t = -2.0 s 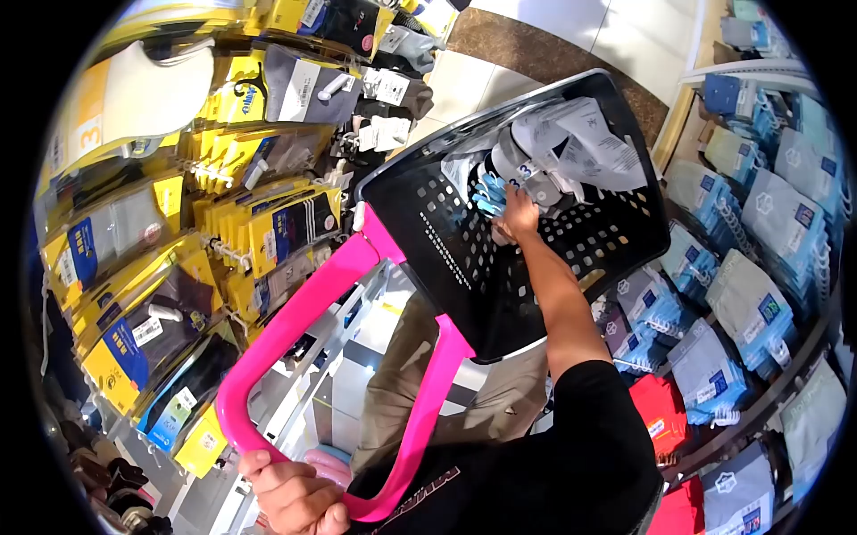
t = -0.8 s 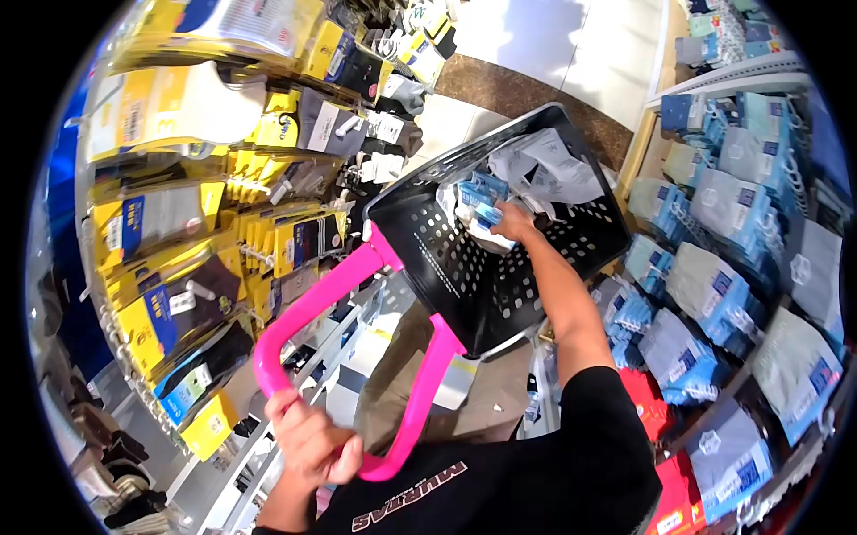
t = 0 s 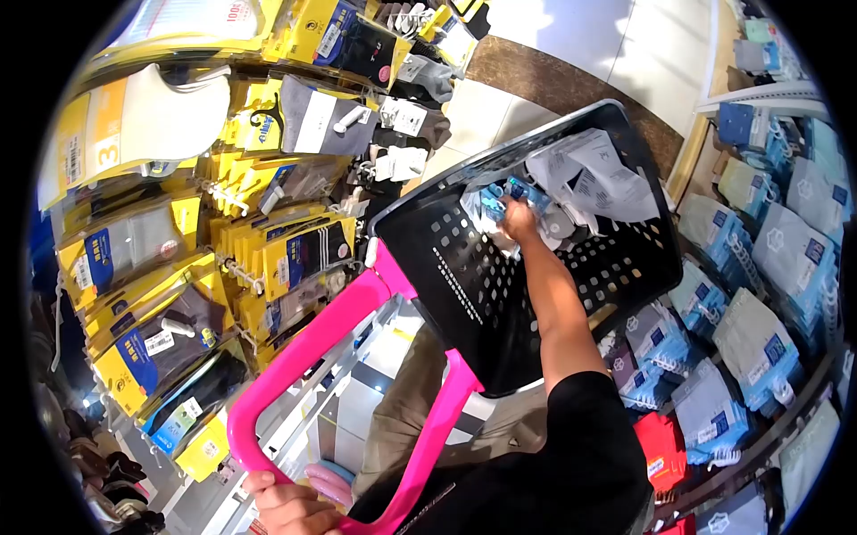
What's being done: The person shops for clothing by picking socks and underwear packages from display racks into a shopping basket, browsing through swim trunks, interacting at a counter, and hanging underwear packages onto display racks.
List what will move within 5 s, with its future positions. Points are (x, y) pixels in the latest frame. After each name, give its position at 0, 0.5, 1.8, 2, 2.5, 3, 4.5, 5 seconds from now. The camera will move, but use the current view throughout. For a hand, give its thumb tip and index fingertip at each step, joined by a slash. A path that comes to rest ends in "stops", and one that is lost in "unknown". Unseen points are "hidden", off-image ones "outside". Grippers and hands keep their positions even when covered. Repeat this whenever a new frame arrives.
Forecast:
white underwear pack with blue header: (514, 205) (540, 264) hidden hidden hidden hidden hidden hidden
bunch of beige underwear packs with blue headers: hidden hidden hidden hidden hidden hidden (496, 212) (513, 233)
left hand: (342, 527)/(329, 517) (353, 529)/(333, 534) unknown
right hand: (497, 226)/(501, 199) (546, 281)/(558, 249) unknown

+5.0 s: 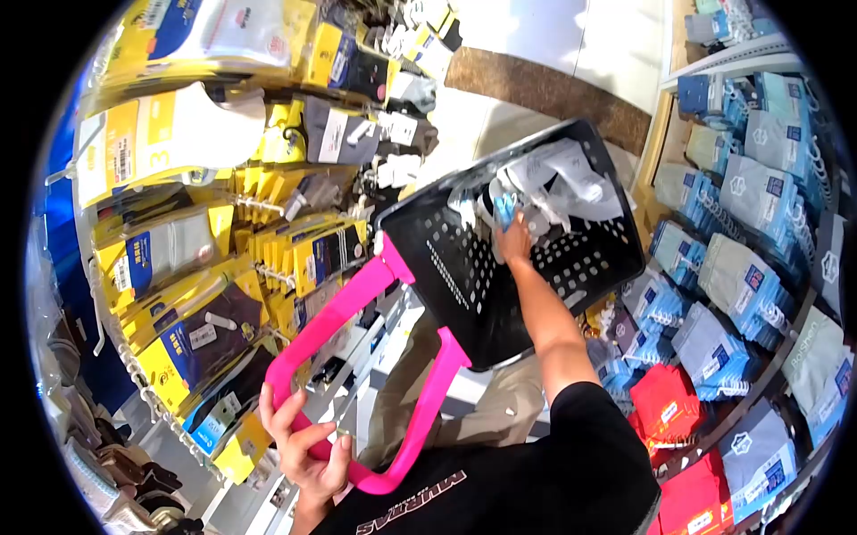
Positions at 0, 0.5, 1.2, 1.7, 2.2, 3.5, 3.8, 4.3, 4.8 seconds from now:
bunch of beige underwear packs with blue headers: (503, 221) (500, 227) (495, 237) (575, 525) outside hidden hidden outside outside
left hand: (343, 435)/(327, 428) (314, 461)/(303, 461) (349, 438)/(334, 429) (527, 532)/(532, 462) unknown
right hand: (499, 226)/(514, 208) (465, 201)/(467, 201) (501, 242)/(516, 226) (600, 531)/(654, 488) outside unknown

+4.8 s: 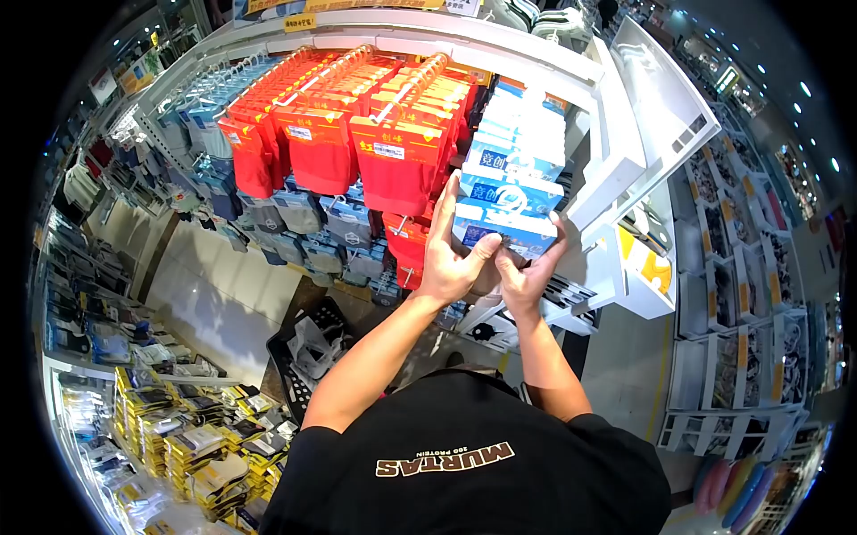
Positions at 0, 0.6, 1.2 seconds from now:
bunch of beige underwear packs with blue headers: (501, 237) (509, 231) (514, 206)
left hand: (498, 238)/(453, 180) (508, 234)/(467, 165) (509, 193)/(469, 137)
right hand: (494, 248)/(551, 215) (499, 246)/(559, 210) (507, 205)/(563, 181)

